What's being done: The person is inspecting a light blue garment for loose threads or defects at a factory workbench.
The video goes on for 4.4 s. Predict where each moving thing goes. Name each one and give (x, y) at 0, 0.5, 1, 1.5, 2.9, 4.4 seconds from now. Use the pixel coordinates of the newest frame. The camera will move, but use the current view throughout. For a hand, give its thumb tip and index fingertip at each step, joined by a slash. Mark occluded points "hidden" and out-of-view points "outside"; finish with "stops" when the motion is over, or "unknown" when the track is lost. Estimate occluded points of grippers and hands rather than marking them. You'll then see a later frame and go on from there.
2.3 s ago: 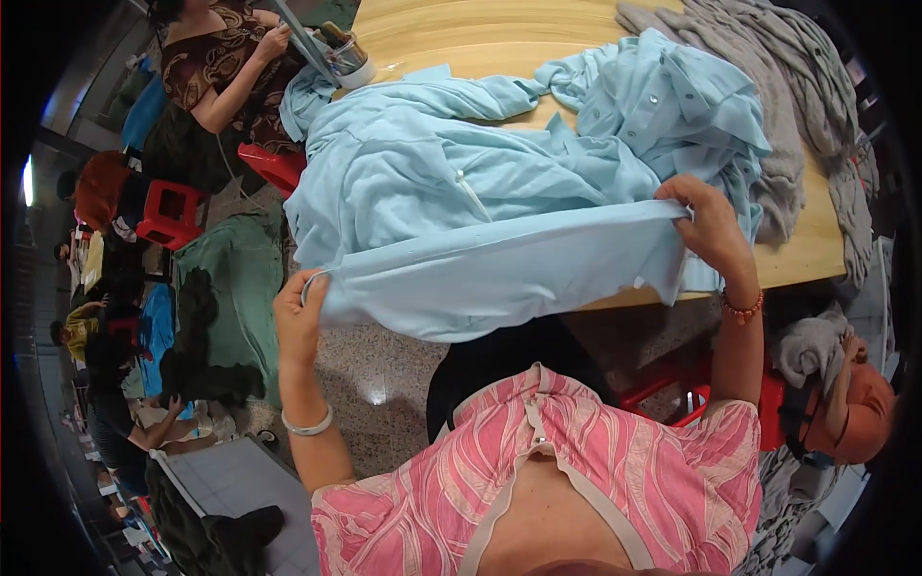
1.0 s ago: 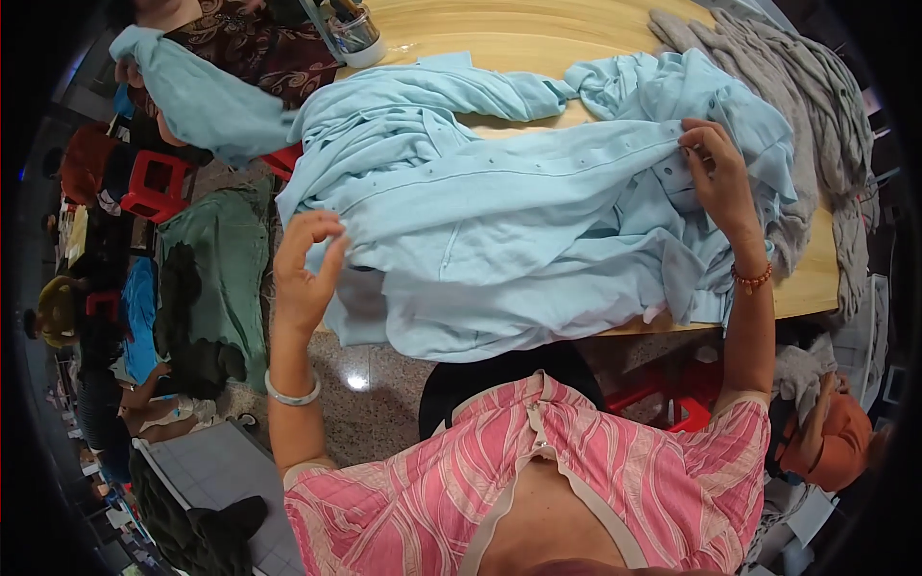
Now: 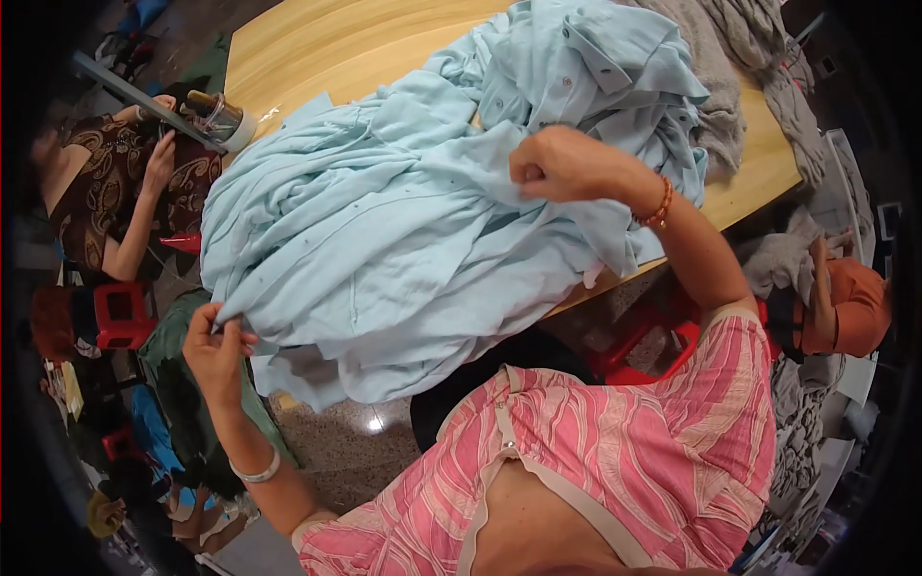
light blue button-up garment: (425, 245) (436, 225) (434, 239) (450, 238) (431, 241) (371, 273)
left hand: (231, 316)/(228, 305) (233, 304)/(230, 286) (322, 344)/(298, 328) (323, 340)/(299, 311) (341, 340)/(335, 339) (315, 286)/(311, 284)
right hand: (531, 182)/(526, 173) (613, 54)/(612, 46) (613, 217)/(608, 197) (669, 115)/(660, 96) (345, 337)/(351, 325) (349, 314)/(343, 315)

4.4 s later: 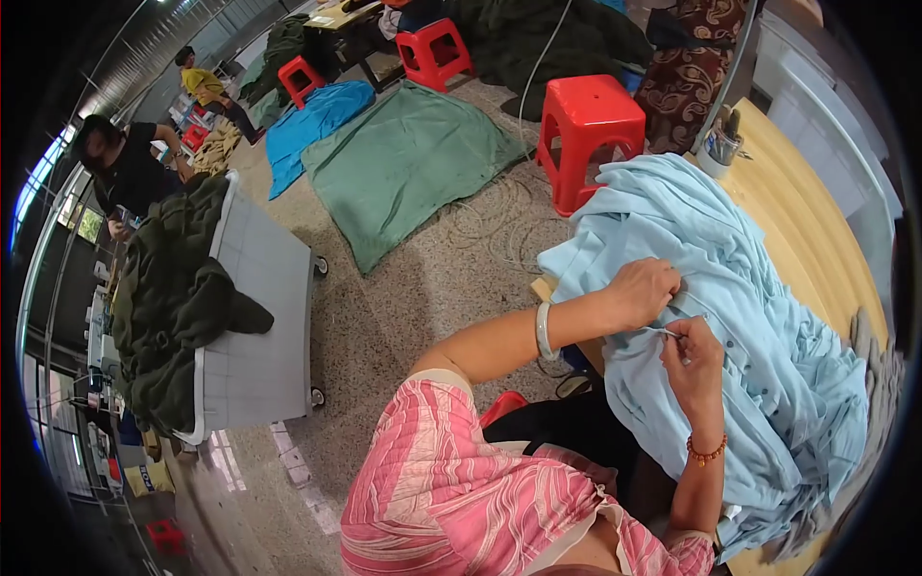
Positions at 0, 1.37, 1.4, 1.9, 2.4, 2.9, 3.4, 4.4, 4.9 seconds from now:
light blue button-up garment: (706, 346) (720, 347) (719, 346) (720, 347) (717, 343) (719, 359) (729, 375) (729, 367) (729, 360)
left hand: (667, 293)/(668, 289) (677, 322)/(675, 321) (676, 325)/(675, 322) (675, 315)/(675, 311) (668, 314)/(669, 311) (666, 329)/(681, 313) (669, 349)/(673, 328) (689, 328)/(689, 324) (700, 336)/(693, 338)
right hand: (673, 337)/(674, 333) (686, 331)/(687, 318) (686, 331)/(687, 317) (683, 335)/(684, 326) (686, 332)/(683, 324) (691, 359)/(693, 352) (695, 345)/(682, 357) (685, 370)/(689, 364) (704, 354)/(712, 345)

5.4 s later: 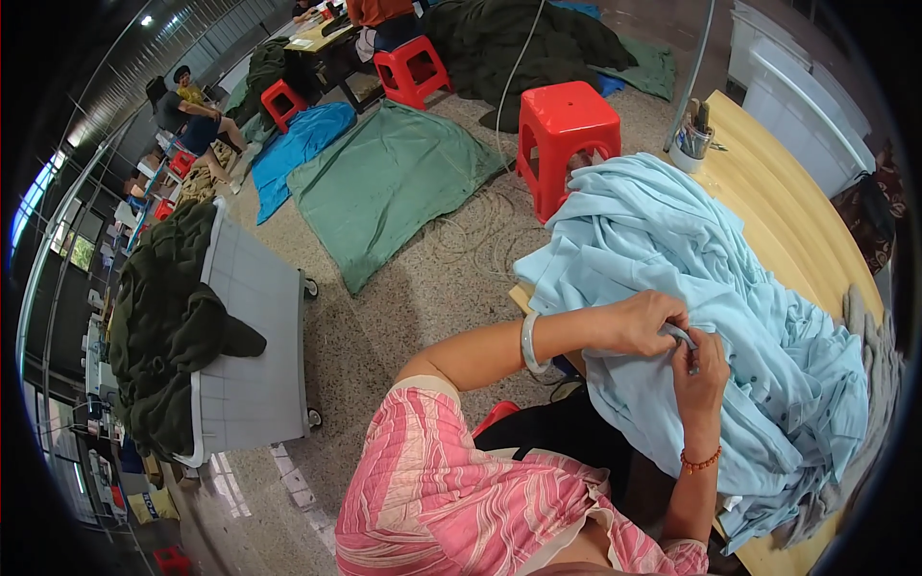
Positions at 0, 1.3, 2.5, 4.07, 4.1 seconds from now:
light blue button-up garment: (713, 350) (707, 357) (726, 381) stops
right hand: (687, 345)/(691, 329) (680, 347)/(686, 349) (684, 374)/(683, 374) (687, 356)/(695, 357) (687, 357)/(695, 357)

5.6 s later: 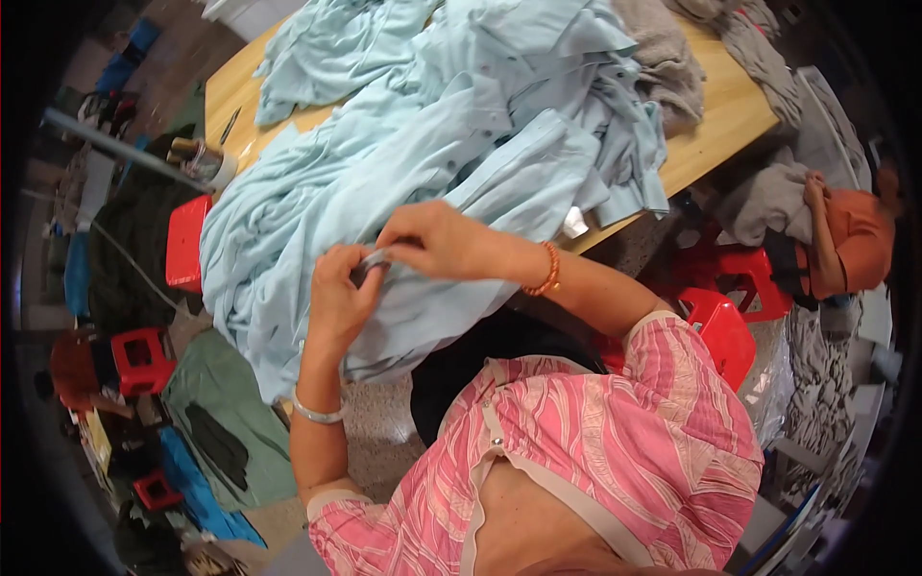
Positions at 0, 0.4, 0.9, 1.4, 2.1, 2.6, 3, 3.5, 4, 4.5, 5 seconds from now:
light blue button-up garment: (425, 209) (412, 226) (413, 224) (418, 219) (429, 194) (429, 201) (429, 205) (429, 215) stops
left hand: (380, 269)/(372, 260) (387, 268)/(381, 261) (366, 264)/(370, 256) (379, 224)/(373, 223) (373, 247)/(374, 248) (369, 255)/(373, 253) (370, 257)/(371, 255) (422, 241)/(422, 223) (420, 248)/(414, 249) (400, 240)/(397, 237) (411, 247)/(402, 239)
right hand: (393, 252)/(388, 245) (391, 244)/(390, 250) (404, 263)/(401, 254) (410, 266)/(403, 256) (388, 258)/(396, 249) (393, 265)/(400, 253) (395, 269)/(401, 261) (436, 242)/(433, 236) (435, 235)/(435, 241) (431, 228)/(435, 219) (429, 239)/(431, 231)

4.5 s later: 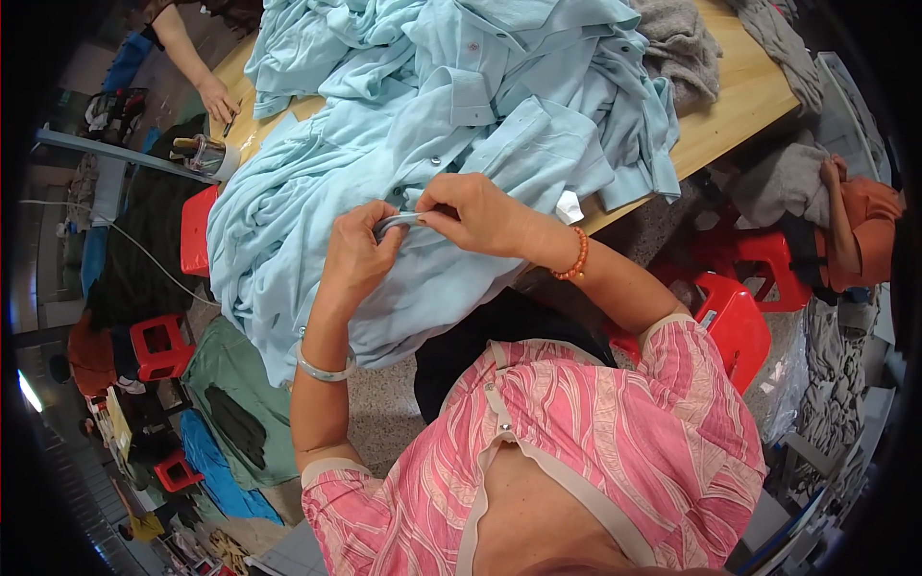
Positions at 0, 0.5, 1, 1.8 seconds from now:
light blue button-up garment: (418, 206) (417, 203) (412, 207) (415, 187)
left hand: (396, 227)/(393, 224) (406, 234)/(398, 226) (382, 201)/(391, 193) (384, 185)/(380, 180)
right hand: (424, 215)/(427, 206) (422, 227)/(425, 218) (431, 227)/(428, 217) (423, 239)/(423, 231)

